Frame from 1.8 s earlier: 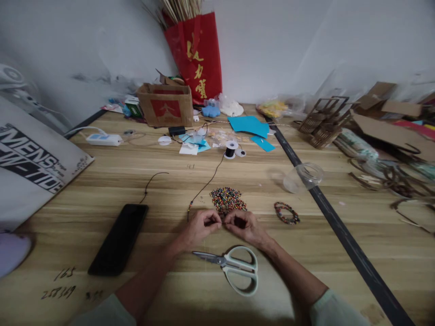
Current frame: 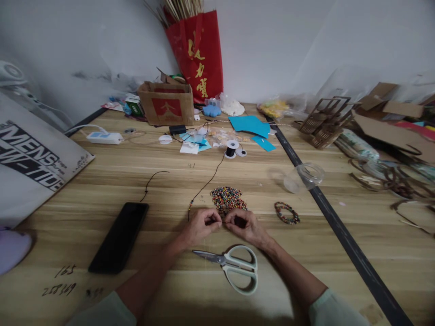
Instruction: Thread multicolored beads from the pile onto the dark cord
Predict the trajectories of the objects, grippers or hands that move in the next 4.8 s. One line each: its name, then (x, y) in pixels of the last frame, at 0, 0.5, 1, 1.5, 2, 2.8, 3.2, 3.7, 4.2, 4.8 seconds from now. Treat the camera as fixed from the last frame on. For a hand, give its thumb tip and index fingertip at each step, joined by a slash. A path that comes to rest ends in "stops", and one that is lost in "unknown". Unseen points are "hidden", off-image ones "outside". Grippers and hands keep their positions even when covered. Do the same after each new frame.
right hand: (224, 224)/(226, 226) (224, 224)/(226, 226) (224, 224)/(225, 226) (224, 224)/(225, 227) (223, 225)/(225, 227) (227, 224)/(226, 228) (231, 217)/(231, 221) (237, 211)/(237, 214) (233, 217)/(231, 216) (232, 217)/(230, 216)

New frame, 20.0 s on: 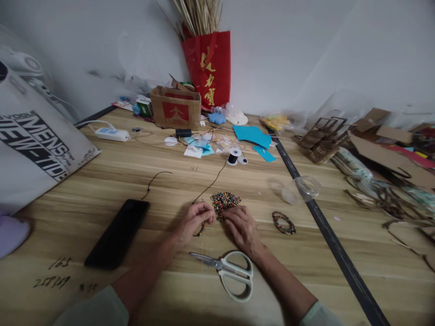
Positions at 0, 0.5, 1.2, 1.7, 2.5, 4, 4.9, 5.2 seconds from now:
left hand: (216, 213)/(212, 217) (216, 213)/(212, 218) (222, 222)/(217, 223) (220, 222)/(216, 224) (221, 221)/(216, 223) (221, 224)/(217, 227) stops
right hand: (228, 221)/(220, 215) (223, 226)/(215, 222) (238, 213)/(231, 211) (238, 212)/(235, 214) (227, 221)/(221, 218) (228, 225)/(226, 227) stops

